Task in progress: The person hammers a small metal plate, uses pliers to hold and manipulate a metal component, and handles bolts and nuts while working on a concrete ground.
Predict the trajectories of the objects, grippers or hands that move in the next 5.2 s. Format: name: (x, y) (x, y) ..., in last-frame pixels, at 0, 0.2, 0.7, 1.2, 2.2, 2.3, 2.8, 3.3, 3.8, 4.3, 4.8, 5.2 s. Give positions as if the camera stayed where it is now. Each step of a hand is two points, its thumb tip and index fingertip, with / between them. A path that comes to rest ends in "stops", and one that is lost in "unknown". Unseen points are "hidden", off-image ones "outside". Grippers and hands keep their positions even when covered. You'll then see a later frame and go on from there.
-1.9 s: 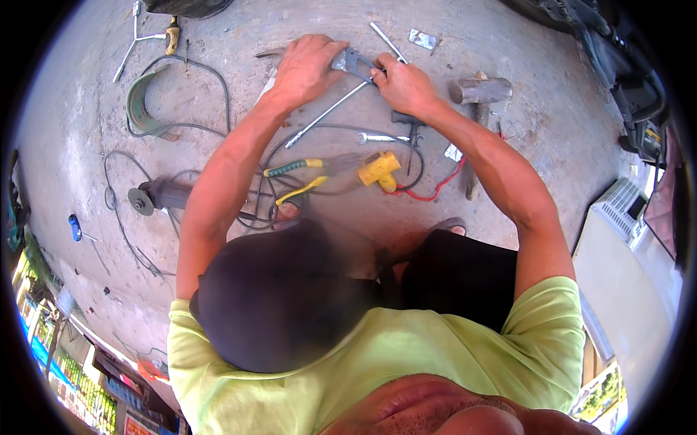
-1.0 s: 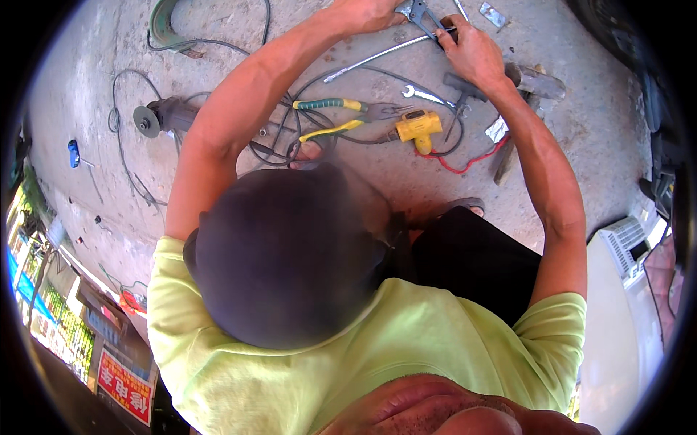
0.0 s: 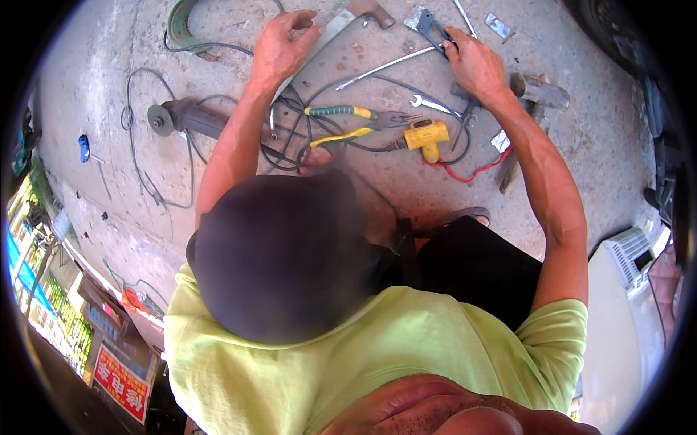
claw hammer with pale handle: (325, 38) (323, 37) (272, 26) (274, 32) stops
black slotted bracket with metal plate: (436, 34) (434, 33) (430, 33) (433, 36) (433, 33) (433, 39) (445, 50) (434, 39) (442, 47) (435, 40) (427, 32) (426, 30)
small steel bolt: hidden hidden hidden hidden hidden hidden hidden (433, 79) (436, 13) (435, 15) (428, 19) (425, 18)
left hand: (322, 36)/(313, 15) (327, 49)/(316, 29) (284, 32)/(269, 18) (354, 20)/(351, 19) (405, 10)/(390, 10) (406, 11)/(390, 13) (408, 9)/(393, 13) (405, 13)/(389, 13) (407, 11)/(391, 14) (410, 11)/(394, 14) (410, 15)/(393, 15) (286, 41)/(266, 21)
right hand: (446, 44)/(447, 31) (444, 44)/(446, 31) (447, 44)/(448, 34) (448, 43)/(448, 31) (451, 42)/(455, 26) (436, 61)/(438, 44) (423, 117)/(421, 111) (431, 89)/(428, 79) (434, 20)/(433, 11) (434, 20)/(431, 12) (430, 22)/(428, 13) (425, 22)/(425, 13)

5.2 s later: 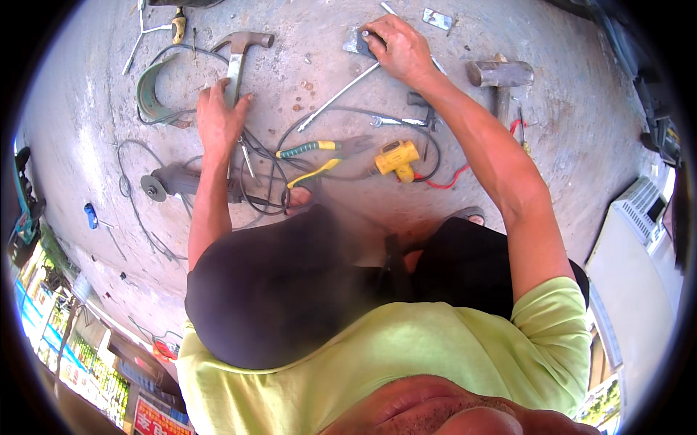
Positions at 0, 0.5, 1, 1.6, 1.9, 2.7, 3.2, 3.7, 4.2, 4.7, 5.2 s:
claw hammer with pale handle: (232, 87) (245, 86) (307, 73) (316, 75) (314, 70) (308, 71) (296, 58) (318, 66) (313, 65) (291, 59) (265, 94)
black slotted bracket with metal plate: (370, 47) (367, 47) (368, 50) (368, 48) (371, 45) (374, 48) (370, 47) (371, 47) (373, 47) (372, 46) (380, 29)
small steel bolt: (366, 35) (362, 34) (363, 35) hidden hidden hidden hidden hidden hidden hidden (370, 8)
left hand: (245, 93)/(222, 78) (257, 95)/(252, 81) (309, 93)/(302, 64) (318, 89)/(307, 74) (316, 87)/(304, 75) (313, 85)/(300, 69) (303, 74)/(291, 62) (320, 84)/(304, 73) (318, 84)/(304, 73) (305, 70)/(294, 67) (281, 98)/(279, 103)
right hand: (367, 38)/(365, 30) (369, 38)/(363, 29) (366, 39)/(364, 30) (366, 39)/(367, 28) (374, 43)/(376, 23) (393, 69)/(378, 45) (394, 68)/(381, 45) (393, 63)/(380, 40) (396, 66)/(380, 41) (395, 64)/(380, 40) (390, 52)/(385, 36)

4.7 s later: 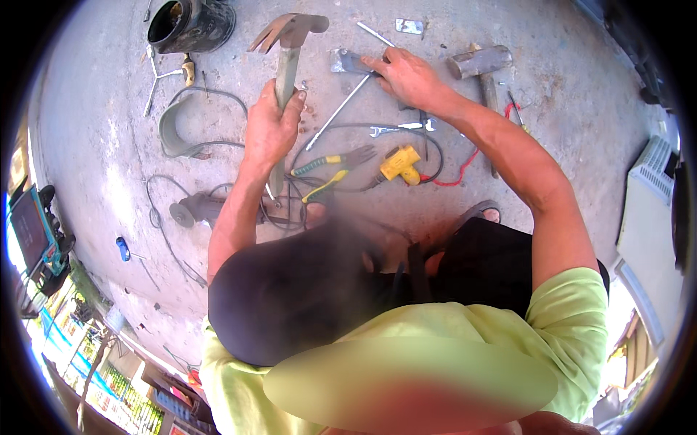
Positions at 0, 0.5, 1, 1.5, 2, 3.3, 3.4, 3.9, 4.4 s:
claw hammer with pale handle: (284, 87) (271, 121) (274, 127) (275, 131) (265, 130) stops
pliers with yellow-green handles: (335, 165) (335, 165) (335, 165) (335, 165) (335, 165) (324, 153) (321, 149) (292, 93) (284, 83)
black slotted bracket with metal plate: (358, 64) (359, 47) (362, 61) (335, 65) (305, 88) (337, 46) (339, 46) (327, 56) (310, 67)
small steel bolt: hidden (346, 30) (335, 31) (317, 45) (290, 69) (317, 20) (319, 19) (306, 23) (291, 35)
left hand: (300, 95)/(291, 94) (285, 123)/(285, 128) (287, 126)/(286, 134) (283, 121)/(277, 125) (279, 89)/(277, 82) (318, 162)/(311, 163) (317, 161)/(313, 159) (309, 132)/(307, 91) (298, 110)/(273, 84)
right hand: (383, 77)/(364, 58) (372, 65)/(365, 53) (370, 58)/(350, 56) (355, 83)/(347, 75) (331, 110)/(320, 101) (345, 48)/(321, 50) (346, 47)/(321, 49) (331, 52)/(311, 58) (314, 67)/(297, 69)

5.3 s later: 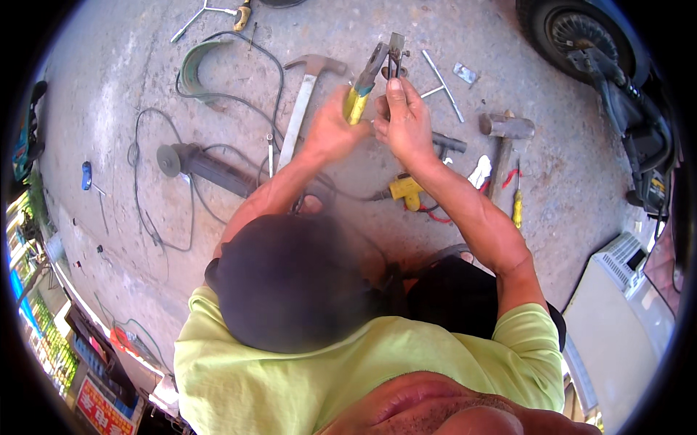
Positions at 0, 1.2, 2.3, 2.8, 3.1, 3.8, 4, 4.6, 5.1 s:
claw hammer with pale handle: (300, 109) (300, 109) (300, 109) (300, 109) (300, 109) (300, 109) (300, 109) (295, 110) (319, 91)
pliers with yellow-green handles: (363, 87) (363, 98) (357, 105) (354, 110) (352, 136) (352, 166) stops
black slotted bracket with metal plate: (394, 69) (397, 75) (391, 81) (421, 82) (412, 86) (395, 76) (385, 77) stops
small steel bolt: (403, 53) (405, 51) (396, 59) (427, 61) (417, 56) hidden hidden hidden hidden
left hand: (367, 124)/(352, 93) (367, 130)/(368, 112) (362, 136)/(361, 123) (354, 144)/(340, 113) (345, 164)/(336, 133) (343, 191)/(342, 153) (341, 186)/(337, 150) (304, 123)/(301, 113) (319, 107)/(318, 78)
right hand: (391, 81)/(380, 76) (394, 90)/(398, 71) (386, 102)/(393, 75) (409, 96)/(406, 78) (404, 92)/(394, 79) (398, 92)/(403, 71) (395, 97)/(396, 74) stops

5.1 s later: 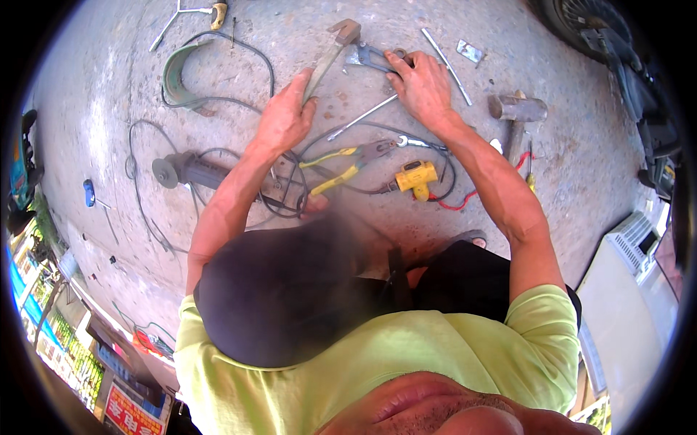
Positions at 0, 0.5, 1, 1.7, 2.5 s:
claw hammer with pale handle: (309, 87) (311, 85) (313, 84) (289, 103) (290, 140)
black slotted bracket with metal plate: (379, 61) (376, 58) (378, 58) (383, 58) (358, 84)
left hand: (312, 100)/(308, 69) (314, 96)/(311, 67) (317, 93)/(312, 63) (302, 109)/(302, 98) (307, 63)/(313, 52)
right hand: (394, 78)/(389, 55) (393, 76)/(388, 54) (393, 75)/(388, 54) (395, 73)/(390, 57) (371, 82)/(351, 89)

